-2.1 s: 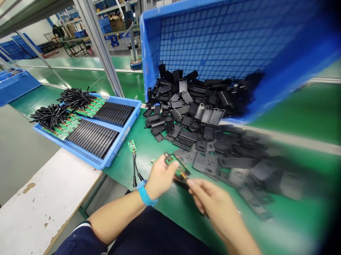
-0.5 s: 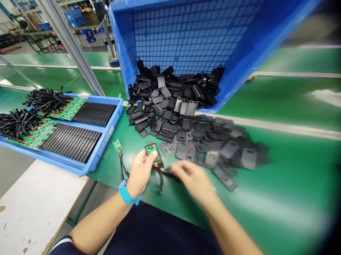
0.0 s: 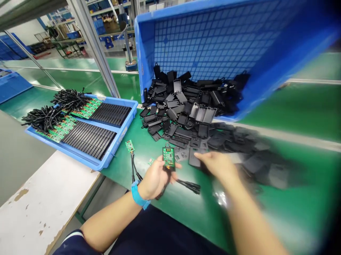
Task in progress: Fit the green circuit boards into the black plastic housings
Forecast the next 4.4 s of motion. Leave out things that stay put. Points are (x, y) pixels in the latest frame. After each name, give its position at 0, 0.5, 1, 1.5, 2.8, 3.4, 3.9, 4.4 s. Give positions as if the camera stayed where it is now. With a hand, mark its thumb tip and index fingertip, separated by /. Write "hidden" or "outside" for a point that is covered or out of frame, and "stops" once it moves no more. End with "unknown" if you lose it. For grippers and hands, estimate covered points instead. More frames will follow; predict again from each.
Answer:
black plastic housing: (169, 158) (173, 164) (201, 188) hidden hidden hidden hidden hidden
flat black housing cover: (196, 157) (175, 161) (203, 185) hidden hidden hidden hidden hidden
green circuit board with cables: (151, 162) (151, 162) (151, 162) (151, 162) (180, 167) (174, 166) (174, 165) (153, 156)
black plastic housing: hidden hidden hidden hidden (179, 168) (174, 167) (173, 165) (152, 156)
left hand: (166, 159)/(171, 159) (173, 161)/(179, 163) (198, 188)/(194, 168) (154, 129)/(151, 127) (182, 169)/(178, 158) (174, 161)/(173, 159) (175, 160)/(174, 158) (156, 153)/(154, 149)
right hand: (194, 153)/(201, 161) (177, 160)/(183, 169) (215, 179)/(212, 183) (184, 177)/(183, 174) (184, 186)/(188, 195) (180, 181)/(181, 190) (181, 179)/(180, 182) (180, 165)/(175, 161)

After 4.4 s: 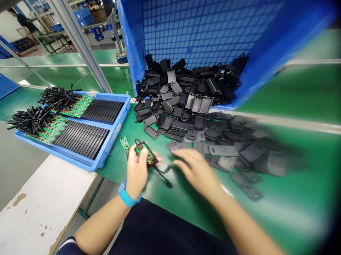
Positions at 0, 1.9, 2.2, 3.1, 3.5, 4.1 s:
green circuit board with cables: (125, 143) (123, 143) (154, 147) (177, 154) (169, 157) (169, 159)
left hand: (149, 150)/(148, 146) (134, 158)/(131, 156) (162, 169)/(163, 169) (160, 146)/(162, 143) (156, 146)/(160, 141) (170, 152)/(169, 147)

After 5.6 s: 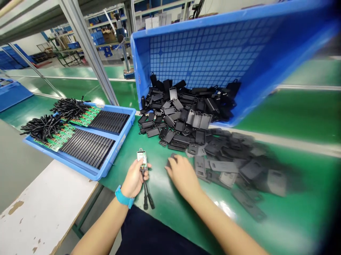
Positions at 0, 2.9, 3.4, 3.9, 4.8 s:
green circuit board panel with cables: hidden hidden (88, 136) (94, 138) (104, 142)
green circuit board with cables: hidden hidden hidden (55, 144) (149, 168)
green circuit board with cables: hidden hidden hidden (70, 144) (162, 169)
green circuit board with cables: hidden hidden hidden (84, 145) (176, 170)
green circuit board with cables: hidden hidden hidden (95, 146) (193, 172)
left hand: (145, 157)/(146, 159) (55, 139)/(52, 134) (85, 142)/(75, 144) (77, 152)/(85, 161) (143, 167)/(176, 187)

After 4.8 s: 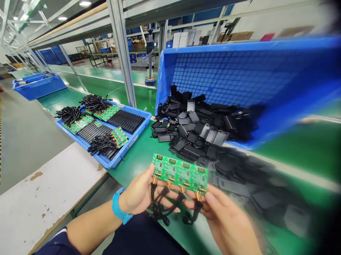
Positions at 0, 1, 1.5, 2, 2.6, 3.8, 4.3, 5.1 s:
green circuit board with cables: (158, 166) (160, 175) (160, 174) (164, 177) (169, 182) (171, 187) stops
green circuit board with cables: (170, 170) hidden hidden (173, 182) (174, 186) (174, 189) stops
green circuit board with cables: (184, 174) hidden hidden hidden (185, 178) (184, 183) stops
green circuit board with cables: (200, 178) hidden hidden hidden (194, 173) (194, 177) (195, 178) (195, 180)
left hand: (154, 163)/(182, 188) (175, 179)/(176, 178) (174, 179)/(179, 170) (174, 186)/(176, 176) (176, 192)/(179, 177) (175, 196)/(178, 185) (173, 194)/(175, 181) (174, 197)/(178, 194)
right hand: (206, 194)/(196, 182) (169, 173)/(166, 167) (169, 173)/(166, 171) (181, 174)/(179, 180) (185, 182)/(180, 179) (196, 183)/(191, 179) (195, 182)/(193, 189) (203, 182)/(198, 178)

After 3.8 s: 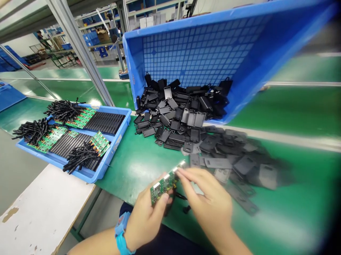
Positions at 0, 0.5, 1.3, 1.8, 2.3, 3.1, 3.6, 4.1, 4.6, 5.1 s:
green circuit board with cables: (156, 193) (154, 192) (156, 193) (152, 187) (150, 174) (137, 161) (135, 157) (129, 154) (132, 157) (132, 157)
green circuit board with cables: (165, 185) (164, 184) (164, 186) (163, 181) (160, 174) (149, 159) (146, 154) stops
green circuit board with cables: (173, 177) (173, 178) (173, 178) (173, 177) (171, 173) (158, 158) stops
green circuit board with cables: (181, 169) (181, 170) (182, 171) (183, 172) (184, 173) hidden hidden hidden (184, 163) (172, 167)
black plastic housing: hidden hidden hidden hidden hidden hidden hidden hidden (145, 122) (169, 164)
left hand: (165, 195)/(168, 181) (163, 193)/(164, 177) (165, 195)/(170, 190) (161, 187)/(163, 180) (160, 178)/(163, 178) (152, 160)/(154, 159) (142, 155)/(144, 154) (138, 151)/(134, 145) (149, 129)/(150, 127) (167, 163)/(168, 158)
right hand: (183, 175)/(177, 173) (182, 175)/(181, 182) (190, 171)/(185, 169) (194, 175)/(194, 182) (222, 196)/(217, 192) (164, 158)/(165, 151) (149, 153)/(151, 146) (152, 155)/(155, 147) (187, 183)/(188, 191) (183, 189)/(184, 197)

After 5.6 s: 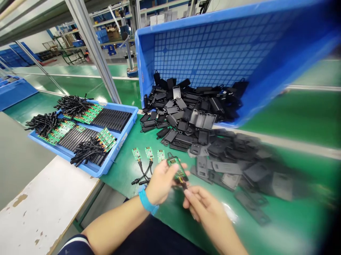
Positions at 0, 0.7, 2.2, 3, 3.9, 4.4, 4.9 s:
green circuit board with cables: (339, 200) (339, 200) (339, 200) (339, 200) (257, 191) (226, 187) (197, 187)
black plastic housing: (177, 170) (179, 172) (194, 181) (200, 187) hidden hidden hidden
flat black housing cover: hidden hidden (196, 179) (202, 185) hidden hidden hidden
black plastic housing: hidden hidden hidden hidden (149, 124) (180, 181) (194, 185)
left hand: (180, 164)/(179, 162) (182, 170)/(183, 170) (200, 187)/(196, 169) (200, 196)/(193, 169) (148, 124)/(147, 122) (178, 173)/(181, 170) (176, 160)/(200, 169)
right hand: (185, 189)/(185, 197) (185, 187)/(181, 191) (205, 175)/(206, 178) (207, 185)/(201, 178) unknown

